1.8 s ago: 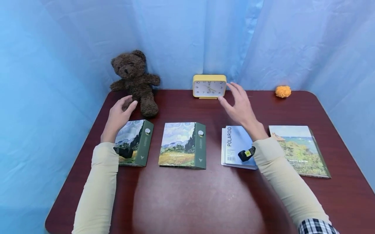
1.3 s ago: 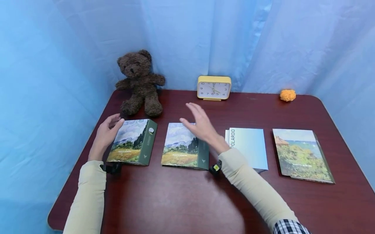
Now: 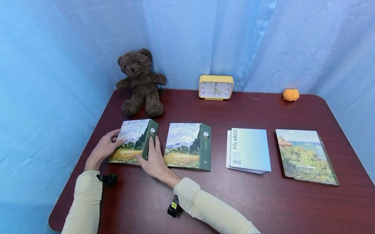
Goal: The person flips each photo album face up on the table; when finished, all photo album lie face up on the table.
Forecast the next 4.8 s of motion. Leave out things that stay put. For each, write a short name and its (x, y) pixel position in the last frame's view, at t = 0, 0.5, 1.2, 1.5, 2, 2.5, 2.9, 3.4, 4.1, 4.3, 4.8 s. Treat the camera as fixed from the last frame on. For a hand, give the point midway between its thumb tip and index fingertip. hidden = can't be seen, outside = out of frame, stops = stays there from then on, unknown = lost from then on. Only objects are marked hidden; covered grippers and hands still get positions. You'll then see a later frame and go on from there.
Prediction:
green photo album with wheat field and cypress cover: (133, 142) (134, 141) (138, 136) (142, 134) (138, 132) (131, 134) (127, 134) (126, 137) (126, 143) stops
left hand: (127, 134) (128, 134) (139, 132) (143, 129) (135, 124) (127, 122) (123, 123) (117, 129) (117, 136) (115, 137) (110, 131)
right hand: (148, 144) (149, 143) (150, 133) (156, 130) (149, 126) (141, 132) (139, 136) (136, 139) (136, 145) (136, 145) (142, 140)

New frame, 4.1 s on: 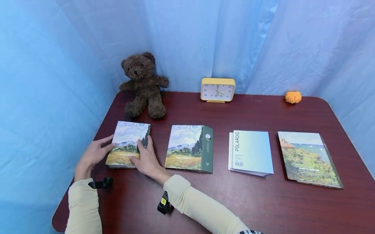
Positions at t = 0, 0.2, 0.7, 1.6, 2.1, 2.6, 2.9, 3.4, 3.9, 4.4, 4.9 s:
green photo album with wheat field and cypress cover: (190, 148) (190, 148) (190, 148) (190, 148) (189, 148) (190, 147) (193, 147) (196, 145) (201, 142) (201, 139) (190, 138)
left hand: (120, 137) (118, 138) (113, 132) (156, 132) (172, 138) (179, 138) (183, 139) (193, 139) (202, 137) (200, 131) (188, 126)
right hand: (138, 146) (139, 147) (144, 141) (188, 127) (207, 138) (209, 139) (210, 137) (211, 134) (212, 130) (212, 127) (199, 125)

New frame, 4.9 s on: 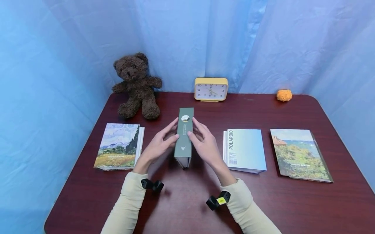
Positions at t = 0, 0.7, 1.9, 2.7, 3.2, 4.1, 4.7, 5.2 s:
green photo album with wheat field and cypress cover: (184, 137) (173, 139) (170, 144) (166, 145) stops
left hand: (182, 126) (172, 127) (160, 136) (155, 137) (152, 135) (184, 134) (209, 139) (227, 143)
right hand: (193, 124) (180, 130) (177, 142) (175, 145) (179, 142) (215, 129) (245, 129) (262, 134)

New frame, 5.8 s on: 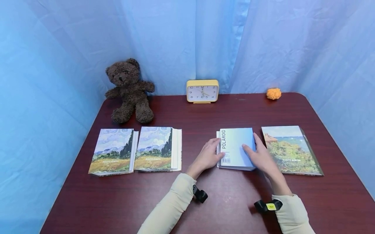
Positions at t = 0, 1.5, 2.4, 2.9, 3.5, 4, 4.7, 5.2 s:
light blue Polaroid photo album: (237, 148) (236, 139) (223, 139) (214, 141) (209, 144) stops
left hand: (225, 144) (230, 139) (218, 128) (207, 130) (202, 134) (200, 137) (202, 139) (202, 140)
right hand: (252, 137) (243, 128) (229, 131) (221, 136) (217, 142) (217, 143) stops

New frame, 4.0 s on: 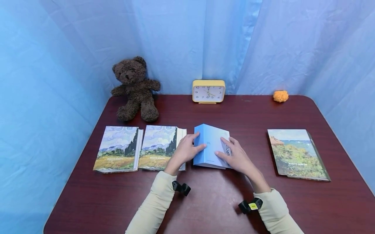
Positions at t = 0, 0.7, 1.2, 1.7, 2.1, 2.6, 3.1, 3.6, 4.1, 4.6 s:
left hand: (205, 137) (207, 140) (207, 140) (210, 135) (226, 136) (251, 143) (267, 153) (277, 153) (280, 154) (281, 154)
right hand: (222, 144) (224, 145) (225, 145) (237, 142) (265, 142) (309, 145) (319, 150) (316, 152) (314, 152) (316, 149)

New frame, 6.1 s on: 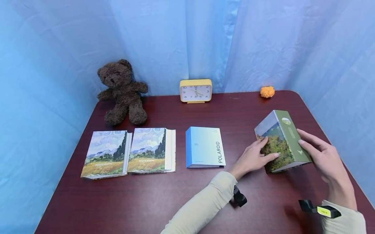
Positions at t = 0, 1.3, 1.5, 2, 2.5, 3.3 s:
olive photo album with seaside cottage cover: (282, 141) (267, 140) (261, 140) (253, 142) (254, 144) (260, 147)
left hand: (275, 144) (263, 133) (260, 134) (255, 134) (250, 137) (251, 141)
right hand: (300, 137) (277, 135) (271, 137) (262, 140) (262, 141) (266, 142)

